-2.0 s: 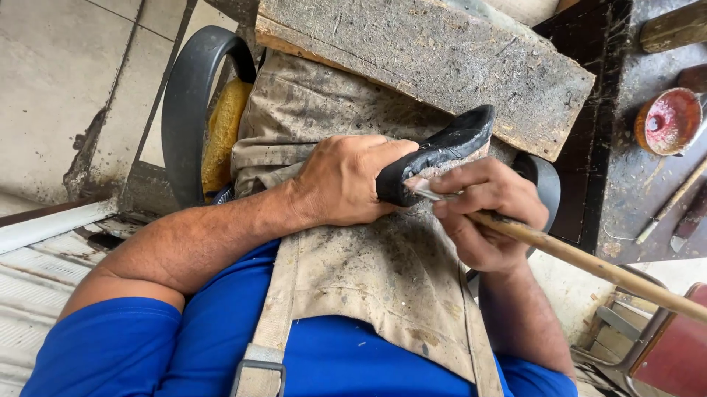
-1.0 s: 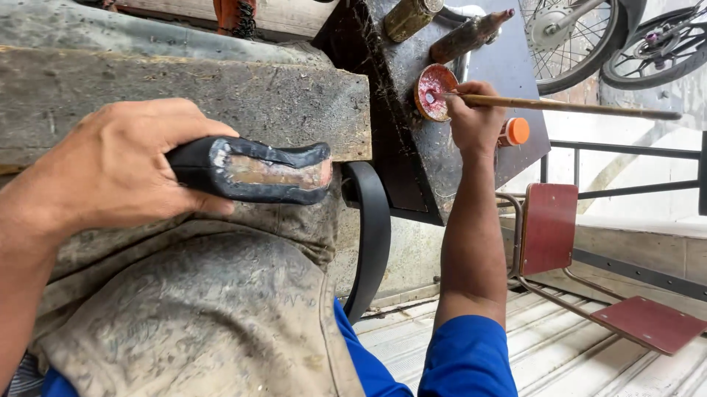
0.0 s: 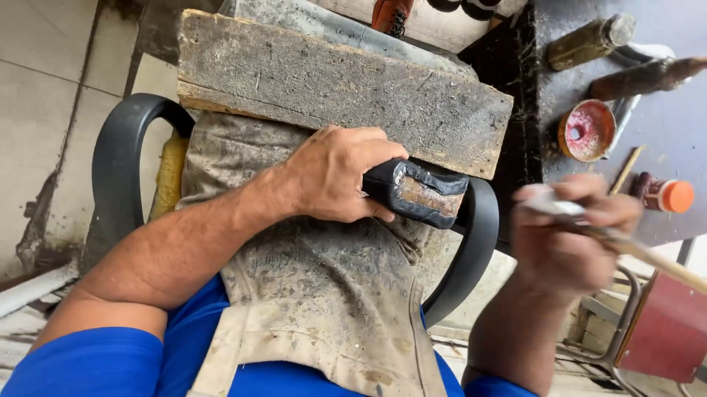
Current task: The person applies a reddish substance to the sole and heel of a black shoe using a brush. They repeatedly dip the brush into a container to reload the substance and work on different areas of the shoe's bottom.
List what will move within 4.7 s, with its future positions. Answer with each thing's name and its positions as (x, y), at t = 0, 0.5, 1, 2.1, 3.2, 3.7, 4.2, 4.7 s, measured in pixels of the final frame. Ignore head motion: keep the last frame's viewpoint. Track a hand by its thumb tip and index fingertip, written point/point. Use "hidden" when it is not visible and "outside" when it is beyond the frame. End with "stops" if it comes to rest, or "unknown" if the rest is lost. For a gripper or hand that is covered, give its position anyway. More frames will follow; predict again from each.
long wooden-handled brush: (630, 247) (579, 259) (564, 249) (570, 248) (552, 283) (556, 288) (577, 246) (574, 269)
black shoe with stripped sole: (418, 192) (410, 205) (400, 210) (422, 194) (406, 212) (403, 212) (427, 188) (421, 192)
left hand: (394, 216)/(401, 164) (400, 241)/(407, 171) (394, 245)/(400, 183) (419, 211)/(408, 167) (394, 243)/(390, 195) (389, 247)/(398, 194) (414, 207)/(408, 172) (413, 212)/(407, 175)
right hand: (555, 239)/(592, 219) (454, 213)/(482, 210) (441, 218)/(466, 215) (455, 219)/(486, 210) (434, 240)/(457, 243) (439, 257)/(460, 262) (464, 209)/(492, 207) (452, 220)/(479, 217)

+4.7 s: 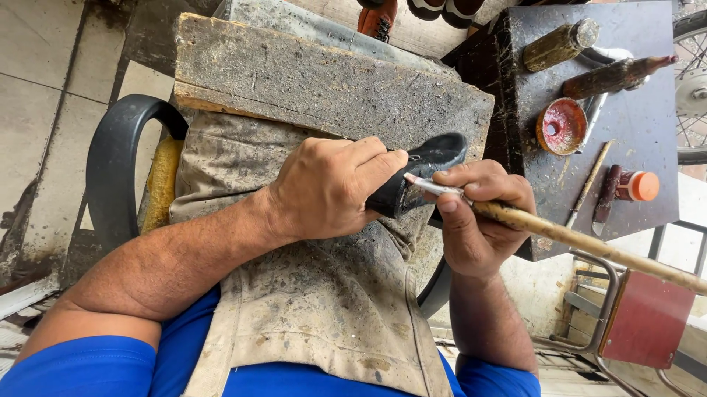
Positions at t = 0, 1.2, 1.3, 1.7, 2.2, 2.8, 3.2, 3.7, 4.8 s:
long wooden-handled brush: (561, 234) (539, 204) (532, 190) (526, 210) (535, 215) (510, 251) (508, 219) (558, 231) (697, 167)
black shoe with stripped sole: (420, 173) (402, 147) (403, 145) (403, 145) (401, 148) (404, 142) (404, 146) (397, 150) (370, 150)
left hand: (412, 192)/(406, 159) (391, 186)/(372, 135) (381, 179)/(372, 138) (372, 178)/(371, 148) (372, 181)/(366, 154) (377, 185)/(366, 154) (369, 180)/(366, 156) (356, 188)/(353, 151) (335, 201)/(330, 146)
right hand: (449, 198)/(473, 194) (434, 187)/(466, 179) (410, 171)/(436, 171) (419, 172)/(447, 176) (431, 154)/(446, 169) (385, 201)/(406, 221) (390, 191)/(416, 188) (437, 150)/(448, 171) (580, 131)/(588, 131)

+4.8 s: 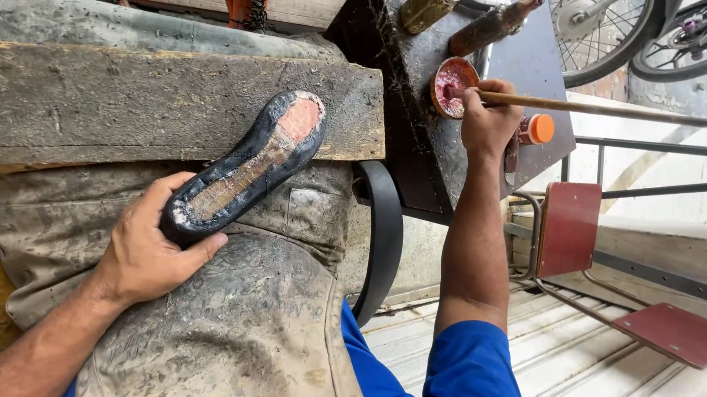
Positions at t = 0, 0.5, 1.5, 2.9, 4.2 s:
long wooden-handled brush: (574, 107) (548, 147) (437, 219) (450, 89) (450, 170)
black shoe with stripped sole: (245, 169) (247, 167) (254, 177) (259, 173) (255, 180)
left hand: (219, 240)/(193, 178) (218, 230)/(203, 171) (222, 238)/(219, 184) stops
right hand: (468, 89)/(475, 89) (492, 92)/(496, 118) (310, 165)/(332, 177) (322, 106)/(340, 104) (309, 156)/(333, 169)

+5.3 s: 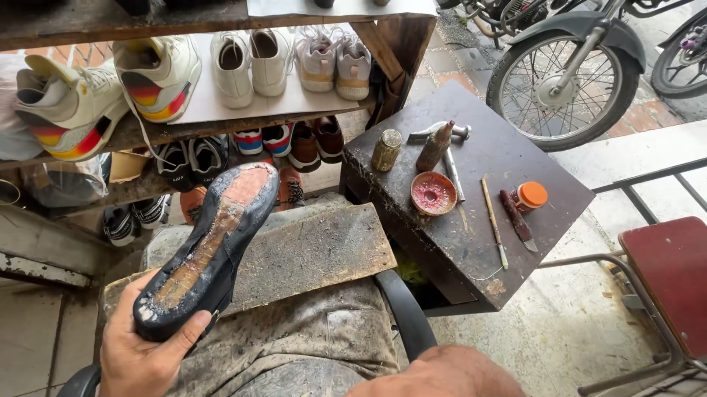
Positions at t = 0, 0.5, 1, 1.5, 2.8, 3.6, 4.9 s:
long wooden-handled brush: hidden hidden hidden outside (569, 180) (615, 251) (451, 214)
black shoe with stripped sole: (208, 249) (216, 249) (225, 246) (425, 205) (569, 187) stops
left hand: (204, 315)/(170, 272) (212, 311)/(180, 266) (217, 312)/(185, 263) (420, 308)/(394, 229) (294, 336)/(298, 299) (278, 286)/(283, 253) (147, 38)/(107, 50)

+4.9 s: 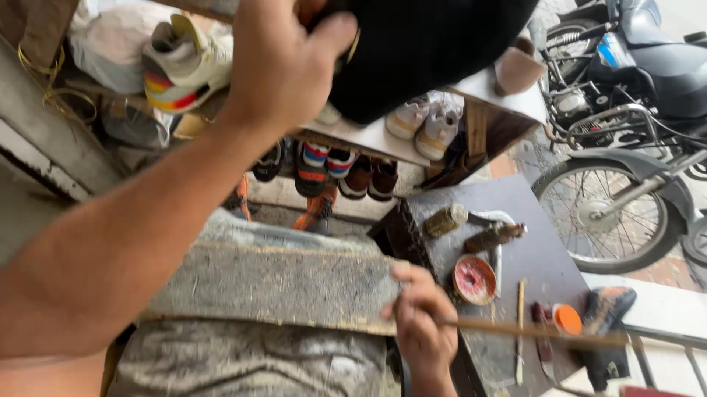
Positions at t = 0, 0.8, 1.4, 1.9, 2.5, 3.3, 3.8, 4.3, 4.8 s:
long wooden-handled brush: (525, 331) (460, 266) (580, 287) (587, 278) (552, 339) (439, 396) outside (443, 390) (436, 395)
black shoe with stripped sole: (425, 50) (289, 277) (271, 298) (267, 319) (271, 338) (277, 362) (277, 368) (284, 373) (279, 382)
left hand: (337, 68)/(305, 68) (306, 338)/(301, 257) (299, 343)/(282, 254) (284, 384)/(274, 276) outside/(267, 316) outside/(263, 354) outside/(259, 357) (309, 323)/(328, 296) (323, 315)/(333, 301)
right hand: (410, 311)/(407, 293) (388, 320)/(394, 295) (492, 283)/(498, 276) (495, 271)/(505, 273) (525, 300)/(516, 303) (351, 343)/(368, 342) (353, 324)/(367, 330) (347, 332)/(360, 335) (342, 332)/(358, 337)

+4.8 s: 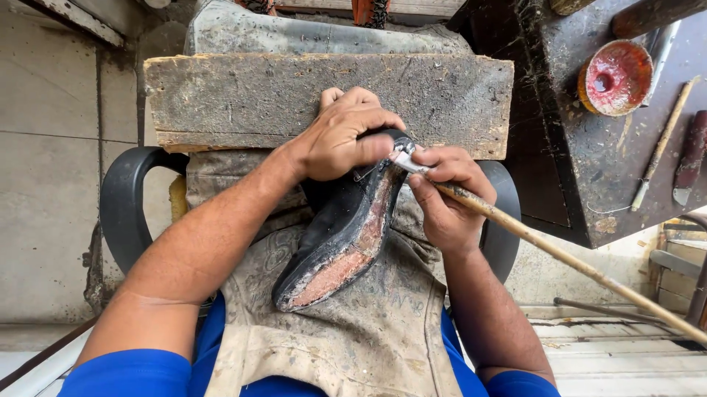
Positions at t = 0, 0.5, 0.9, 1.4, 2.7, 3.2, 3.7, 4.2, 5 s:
long wooden-handled brush: (547, 246) (538, 263) (518, 290) (554, 328) outside outside outside (553, 262) (430, 315)
black shoe with stripped sole: (345, 226) (341, 228) (334, 236) (315, 255) (316, 267) (329, 254) (333, 263) (328, 274) (325, 275)
left hand: (390, 153)/(401, 134) (355, 160)/(397, 130) (383, 125)/(409, 121) (363, 96)/(375, 126) (348, 130)/(368, 152) (349, 127)/(365, 152) (357, 132)/(372, 162) (366, 131)/(376, 158) (355, 133)/(362, 159)
right hand: (416, 172)/(437, 178) (399, 186)/(417, 192) (392, 189)/(412, 197) (345, 207)/(365, 213) (583, 138)/(589, 150) (630, 79)/(644, 75) (695, 90)/(694, 109) (399, 222)/(419, 214) (361, 215)/(367, 218)

